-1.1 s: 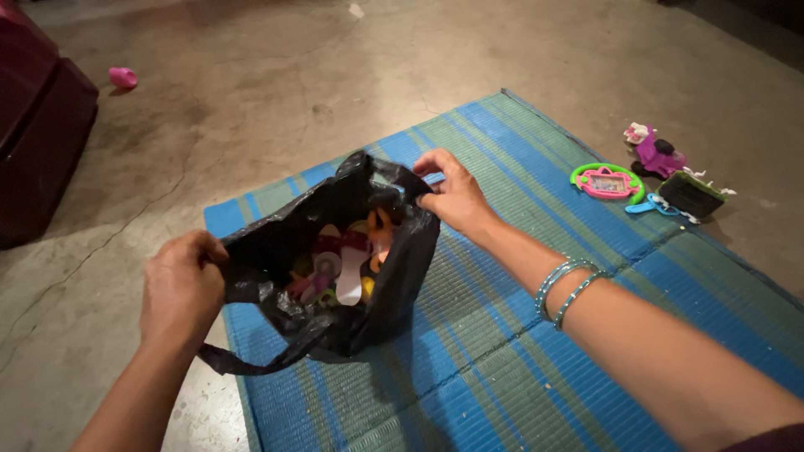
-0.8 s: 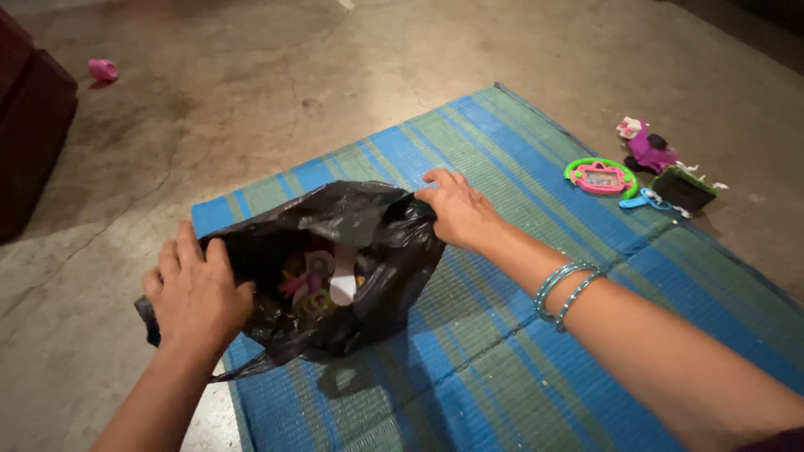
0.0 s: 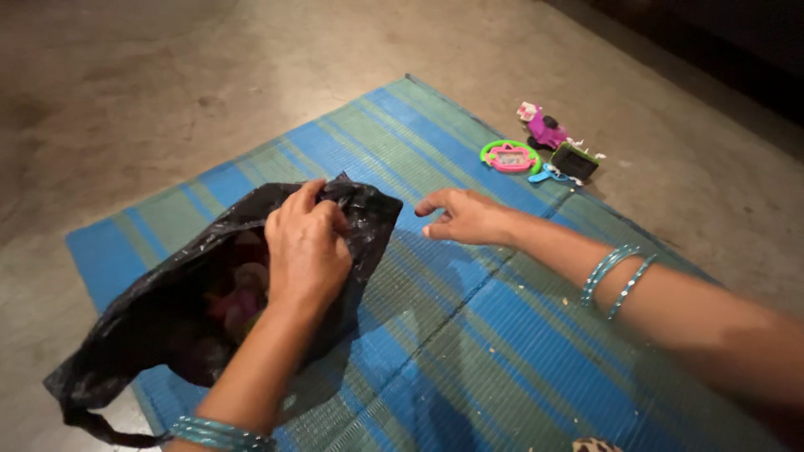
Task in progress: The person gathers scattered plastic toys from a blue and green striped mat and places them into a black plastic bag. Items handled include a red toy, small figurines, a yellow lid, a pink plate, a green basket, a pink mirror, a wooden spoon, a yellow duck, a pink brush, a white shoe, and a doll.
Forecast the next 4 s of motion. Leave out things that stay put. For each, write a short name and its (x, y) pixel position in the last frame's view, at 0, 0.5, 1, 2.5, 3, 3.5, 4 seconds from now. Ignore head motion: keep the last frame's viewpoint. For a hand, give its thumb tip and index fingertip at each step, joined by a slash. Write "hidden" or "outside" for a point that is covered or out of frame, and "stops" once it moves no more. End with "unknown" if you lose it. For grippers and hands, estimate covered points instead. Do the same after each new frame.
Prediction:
black plastic bag: (232, 304) (253, 303) (249, 286) (289, 267) (270, 264) (279, 251) (279, 251)
left hand: (332, 237)/(339, 228) (320, 238)/(329, 232) (274, 245)/(287, 234) (256, 263)/(227, 229) (288, 201)/(289, 193) (382, 215)/(370, 193) (455, 239)/(440, 215)
right hand: (427, 234)/(422, 214) (442, 241)/(435, 221) (352, 239)/(334, 212) (332, 193)/(314, 159) (324, 161)/(316, 141) (378, 177)/(374, 163) (498, 203)/(502, 170)

